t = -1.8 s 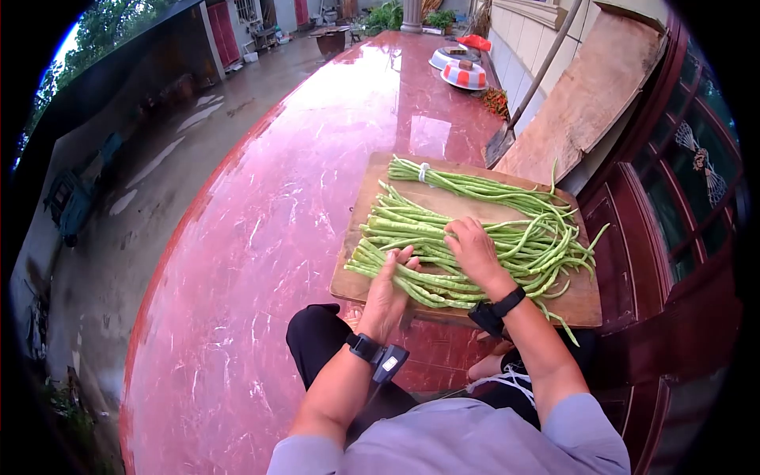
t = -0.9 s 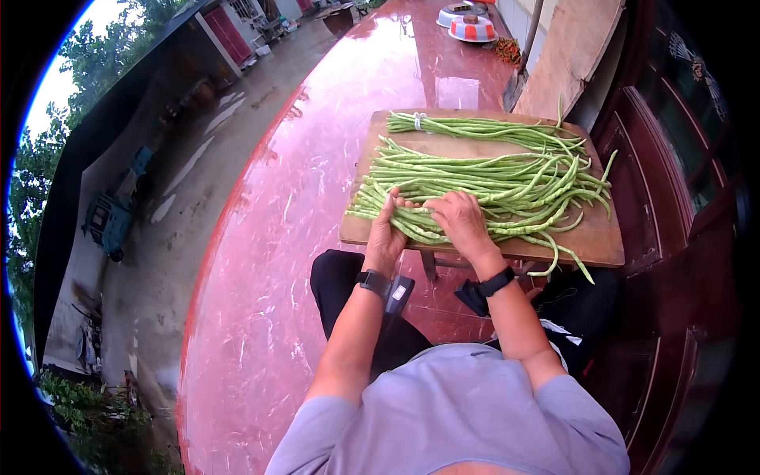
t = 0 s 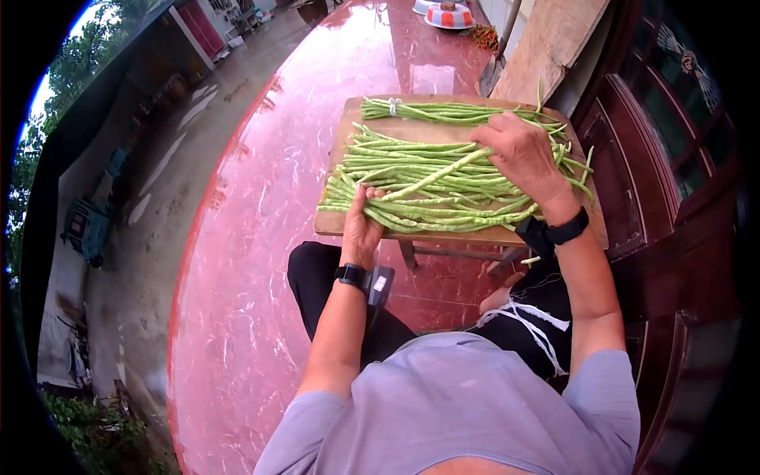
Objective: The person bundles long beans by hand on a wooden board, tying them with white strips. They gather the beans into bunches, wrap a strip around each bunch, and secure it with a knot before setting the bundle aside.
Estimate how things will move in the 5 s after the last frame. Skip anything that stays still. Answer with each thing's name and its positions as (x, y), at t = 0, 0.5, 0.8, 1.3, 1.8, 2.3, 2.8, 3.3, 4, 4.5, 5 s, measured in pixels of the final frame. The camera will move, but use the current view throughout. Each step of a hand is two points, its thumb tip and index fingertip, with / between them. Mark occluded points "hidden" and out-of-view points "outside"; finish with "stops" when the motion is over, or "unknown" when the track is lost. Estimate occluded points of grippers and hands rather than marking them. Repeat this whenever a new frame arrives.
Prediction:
bunch of green long beans: (433, 215) (423, 212) (419, 214) (405, 213) (389, 212) (405, 212) (409, 211) (397, 210) stops
right hand: (491, 148)/(481, 137) (568, 183)/(558, 174) (510, 161)/(501, 150) (397, 177)/(394, 167) (384, 201)/(384, 193) (422, 207)/(421, 196) (400, 178)/(401, 171) (391, 181)/(394, 177) (414, 188)/(415, 182) (411, 188)/(411, 179) (412, 204)/(409, 196)

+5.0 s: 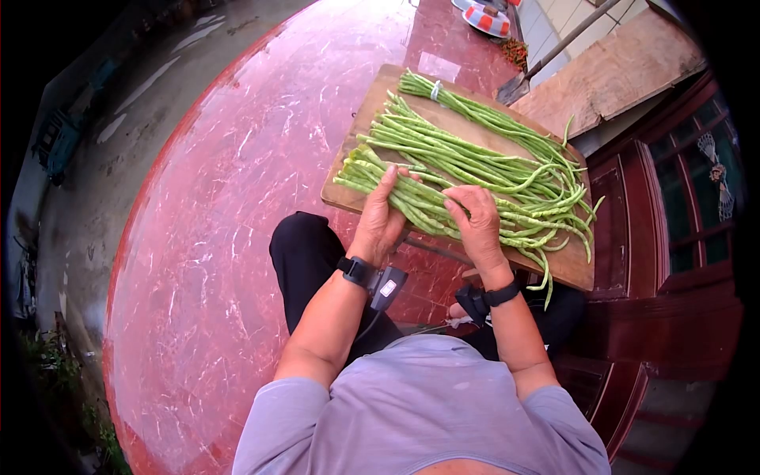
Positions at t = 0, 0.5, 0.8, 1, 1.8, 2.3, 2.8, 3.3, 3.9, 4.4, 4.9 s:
bunch of green long beans: (435, 208) (443, 208) (455, 208) (460, 208) (472, 218) (472, 218) (470, 218) (462, 211) (449, 207) (447, 209) (455, 203)
white tying strip: hidden hidden hidden hidden (517, 337) (571, 362) (621, 354) (634, 172) (466, 141) (469, 158) (435, 180)
left hand: (391, 167)/(403, 163) (400, 174)/(397, 166) (401, 170)/(401, 158) (422, 179)/(420, 163) (413, 175)/(418, 179) (413, 175)/(418, 180) (413, 176)/(416, 177) (416, 178)/(413, 176) (441, 188)/(410, 144) (426, 178)/(420, 169) (397, 152)/(400, 190)
right hand: (448, 204)/(448, 193) (430, 224)/(433, 173) (433, 216)/(437, 185) (434, 217)/(440, 184) (514, 340)/(524, 332) (572, 356)/(574, 355) (629, 348)/(620, 331) (641, 183)/(629, 161) (458, 146)/(442, 147) (458, 160)/(444, 159) (423, 173)/(411, 174)

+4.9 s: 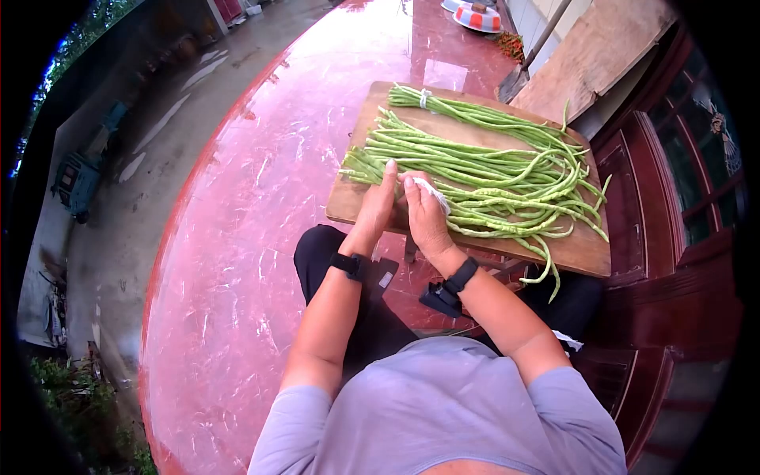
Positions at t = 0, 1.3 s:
white tying strip: (423, 185) (410, 176)
left hand: (387, 164)/(399, 200) (395, 176)/(395, 172)

